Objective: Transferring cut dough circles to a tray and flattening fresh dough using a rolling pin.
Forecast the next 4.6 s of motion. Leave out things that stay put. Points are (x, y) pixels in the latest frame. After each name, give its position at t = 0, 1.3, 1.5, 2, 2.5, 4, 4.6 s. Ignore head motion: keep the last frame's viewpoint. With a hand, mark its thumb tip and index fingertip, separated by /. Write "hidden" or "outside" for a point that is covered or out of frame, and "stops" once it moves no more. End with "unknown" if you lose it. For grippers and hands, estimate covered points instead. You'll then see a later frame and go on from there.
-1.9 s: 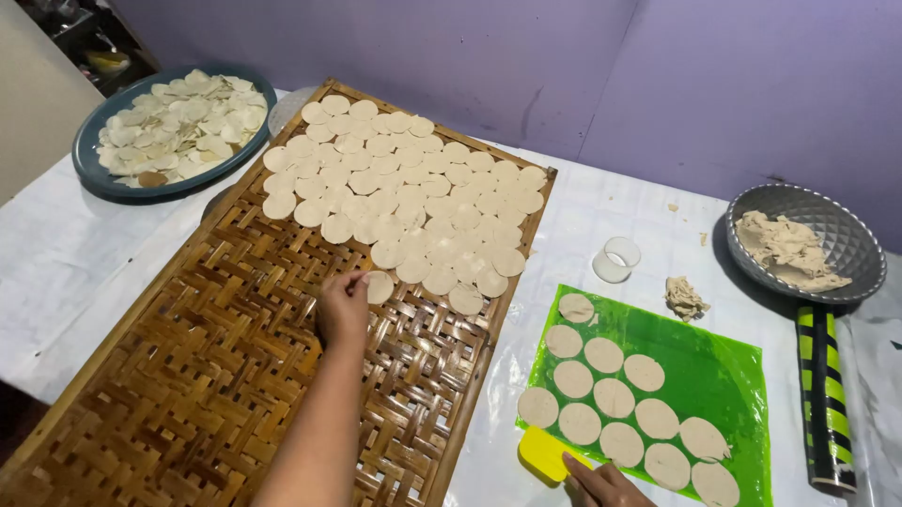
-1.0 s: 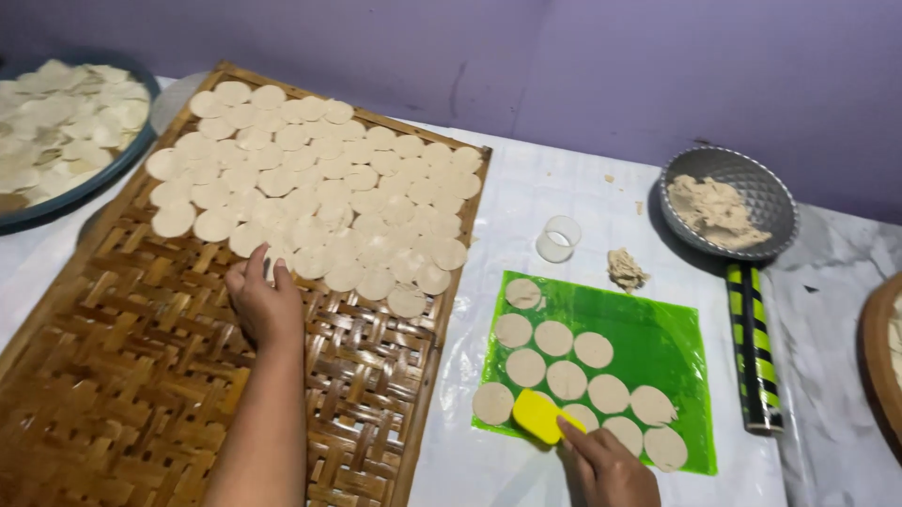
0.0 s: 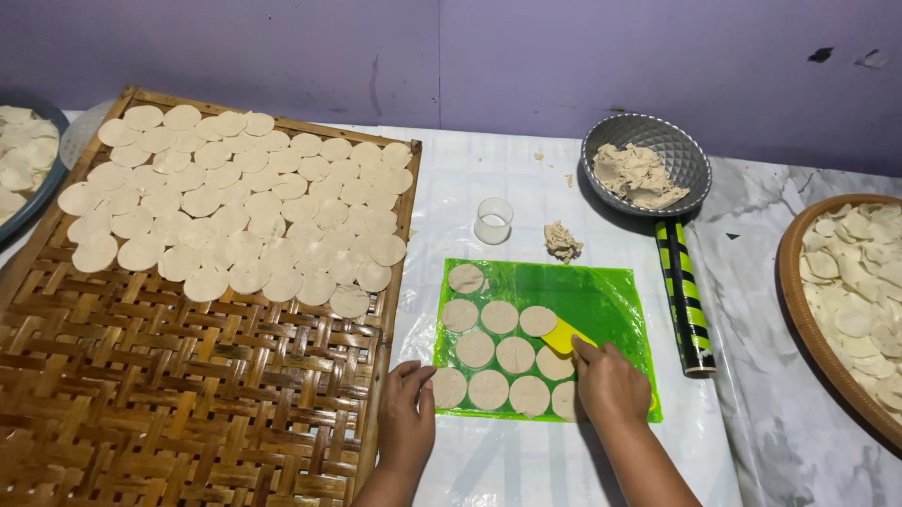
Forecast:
yellow spatula: (561, 335) (466, 387) (470, 389) (486, 326) (489, 293) (441, 324) (464, 352)
dough circle: (537, 321) (174, 305) (163, 297) (155, 302) stops
creased dough circle: (467, 277) (467, 277) (467, 277) (467, 277) (467, 277) (395, 335) (141, 327)
left hand: (428, 384)/(431, 370) (157, 307)/(157, 309) (146, 298)/(143, 300) (205, 302)/(182, 294) (383, 360)/(376, 341) (380, 328)/(387, 325) (130, 319)/(134, 317)
right hand: (576, 357)/(576, 344) (500, 404)/(487, 384) (504, 408)/(490, 386) (511, 351)/(505, 331) (518, 306)/(504, 297) (471, 345)/(464, 323) (495, 372)/(489, 347)

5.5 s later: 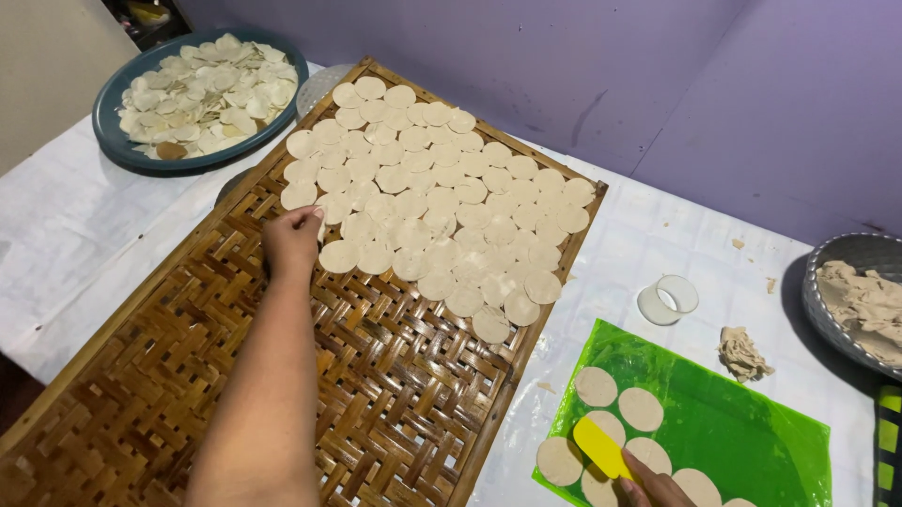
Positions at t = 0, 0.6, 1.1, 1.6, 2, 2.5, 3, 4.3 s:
yellow spatula: (598, 445) (590, 448) (695, 451) (675, 443) (639, 431) (563, 433) (576, 442) (627, 415)
dough circle: (640, 408) (640, 408) (640, 408) (640, 408) (608, 402) (499, 367) (316, 236) (289, 219)
left hand: (319, 215)/(317, 214) (310, 220)/(310, 218) (396, 269)/(378, 249) (527, 404)/(523, 381) (545, 394)/(556, 402) (489, 372)/(489, 367) (313, 240)/(312, 235) (464, 350)/(461, 324)
right hand: (629, 479)/(632, 452) (618, 481)/(625, 454) (715, 492)/(721, 473) (696, 473)/(698, 464) (668, 476)/(664, 442) (586, 470)/(590, 436) (603, 464)/(604, 446) (661, 447)/(650, 423)

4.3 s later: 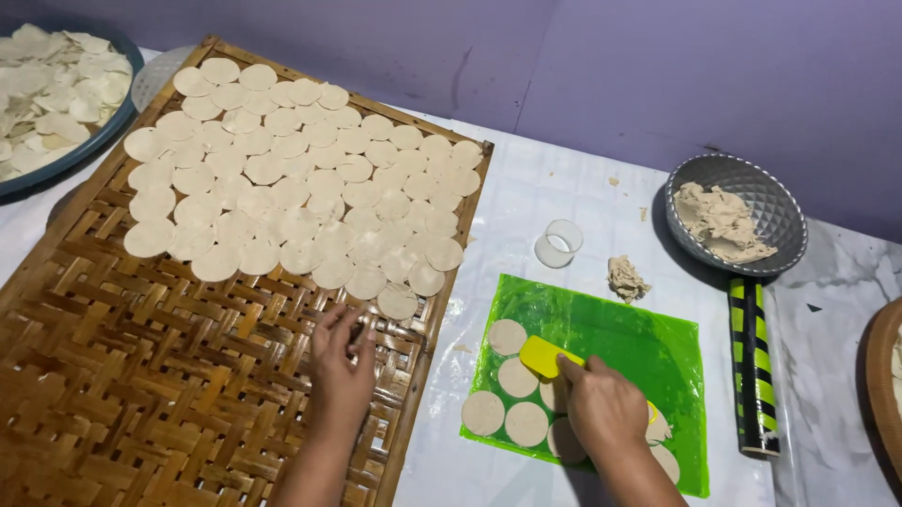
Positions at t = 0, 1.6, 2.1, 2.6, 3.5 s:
yellow spatula: (543, 356) hidden hidden hidden (553, 394)
dough circle: (506, 337) (140, 248) (98, 217) stops
left hand: (375, 335)/(368, 309) (124, 242)/(123, 239) (72, 215)/(73, 213) (116, 230)/(103, 222) (519, 413)/(507, 378)

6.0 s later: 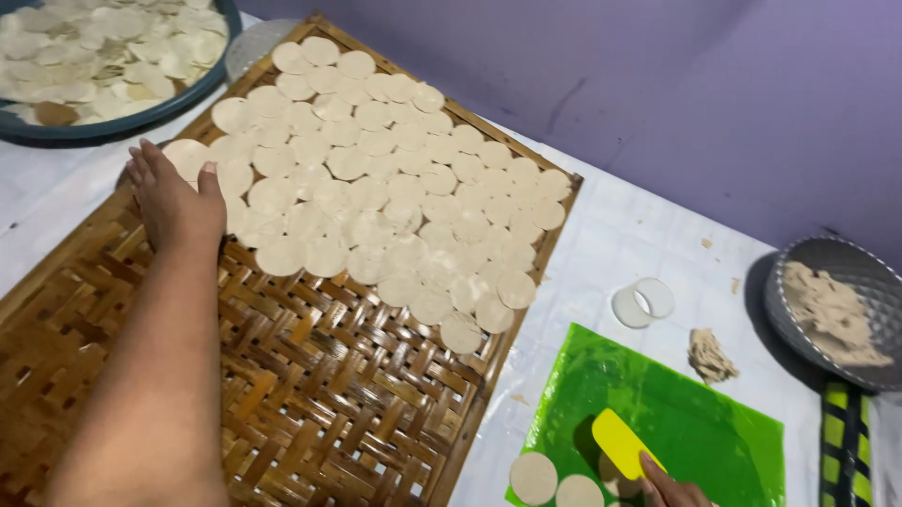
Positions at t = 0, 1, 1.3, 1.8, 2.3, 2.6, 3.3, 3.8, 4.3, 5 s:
yellow spatula: (617, 441) outside outside outside outside outside outside outside outside outside
dough circle: (185, 159) (200, 187) stops
dough circle: (533, 477) (549, 497) (508, 448) (445, 372) (428, 343) (425, 350) stops
dough circle: (579, 494) (579, 494) (579, 494) (579, 494) (579, 494) (579, 494) (579, 494) (552, 475) (405, 335) (392, 313)
left hand: (213, 172)/(148, 147) outside outside/(541, 499) (445, 384)/(447, 376) (422, 347)/(422, 344) (517, 443)/(507, 415) outside outside/(568, 497) (411, 349)/(406, 340) (432, 360)/(424, 341)
right hand: (651, 487)/(656, 466) outside outside outside outside outside outside outside outside outside

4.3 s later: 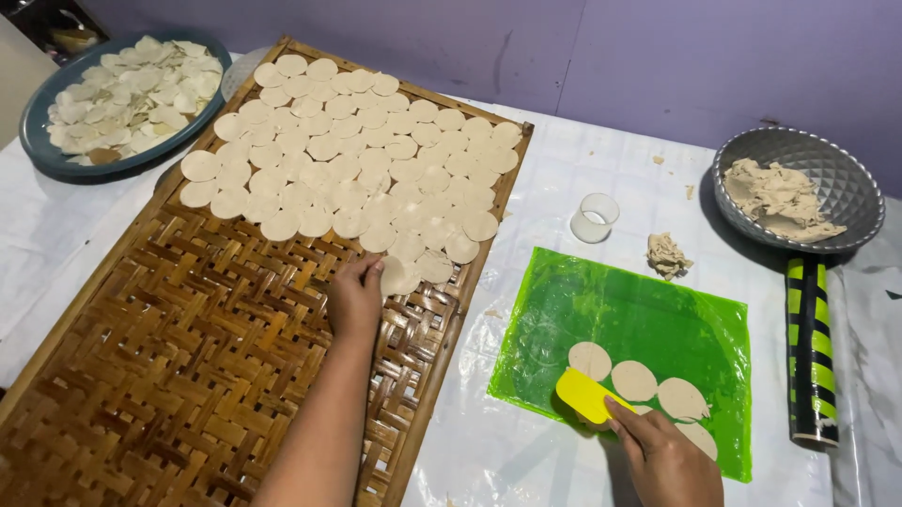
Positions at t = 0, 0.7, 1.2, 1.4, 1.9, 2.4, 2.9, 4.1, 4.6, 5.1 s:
yellow spatula: (584, 394) (651, 390) (624, 414) (625, 409) (638, 385) (633, 374) (624, 375) outside (761, 492) (735, 461)
dough circle: (388, 275) (376, 257) (372, 269) stops
dough circle: (589, 361) (589, 361) (589, 361) (589, 361) (604, 370) (521, 322) (433, 301) (423, 305) stops
dough circle: (698, 441) (698, 441) (698, 441) (698, 441) (698, 441) (698, 441) (698, 441) (698, 441) (698, 447) (543, 357)
left hand: (379, 264)/(376, 261) (395, 268)/(390, 258) (584, 392)/(588, 368) (589, 389)/(602, 370) (615, 402)/(609, 367) (518, 320)/(515, 312) (423, 296)/(420, 293) outside/(722, 468) (709, 470)/(709, 453) (550, 361)/(547, 354)
right hand: (616, 428)/(611, 401) (675, 430)/(675, 405) (645, 451)/(649, 420) (657, 451)/(648, 420) (662, 421)/(656, 394) (664, 407)/(662, 386) (657, 410)/(653, 389) outside outside/(795, 503) outside/(767, 479)

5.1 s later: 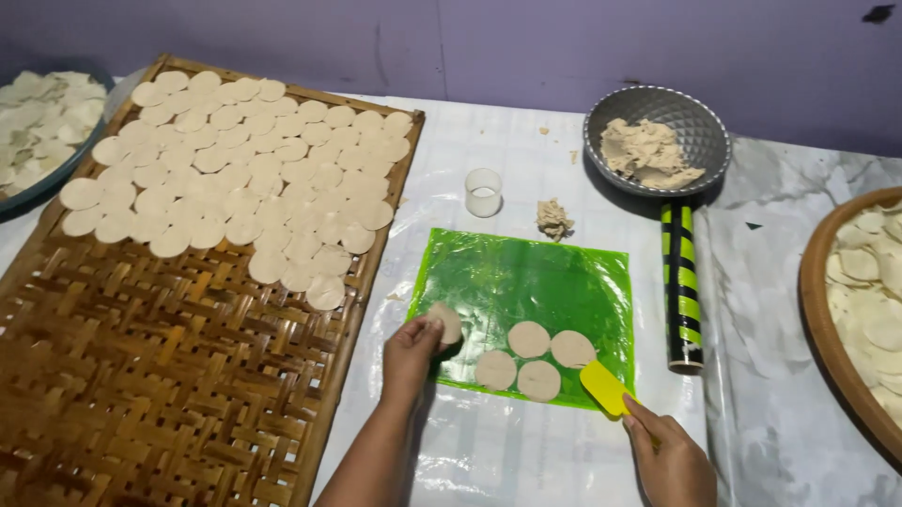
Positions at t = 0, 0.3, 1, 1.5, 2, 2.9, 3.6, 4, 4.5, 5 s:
yellow spatula: (603, 387) (586, 385) (612, 386) (608, 377) (588, 361) (551, 360) (597, 363) (566, 351) (529, 344) (509, 354)
dough circle: (444, 325) (335, 297) (349, 278) stops
torn-edged dough circle: (572, 349) (572, 349) (572, 349) (572, 349) (566, 344) (319, 314) (285, 305) stops
dough circle: (528, 339) (528, 339) (528, 339) (528, 339) (528, 339) (528, 339) (528, 339) (528, 339) (504, 335) (403, 323)
left hand: (438, 326)/(439, 321) (334, 292)/(330, 287) (348, 277)/(322, 258) (497, 346)/(489, 319) (505, 337)/(504, 325) (302, 307)/(300, 305) (264, 300)/(251, 290) (393, 310)/(387, 294) (461, 327)/(466, 324) (395, 314)/(395, 309)
right hand: (629, 422)/(629, 398) (610, 420)/(610, 395) (638, 424)/(638, 397) (634, 411)/(630, 390) (606, 391)/(601, 368) (580, 393)/(575, 368) (623, 393)/(621, 373) (595, 383)/(586, 359) (557, 372)/(547, 347) (540, 383)/(532, 358)

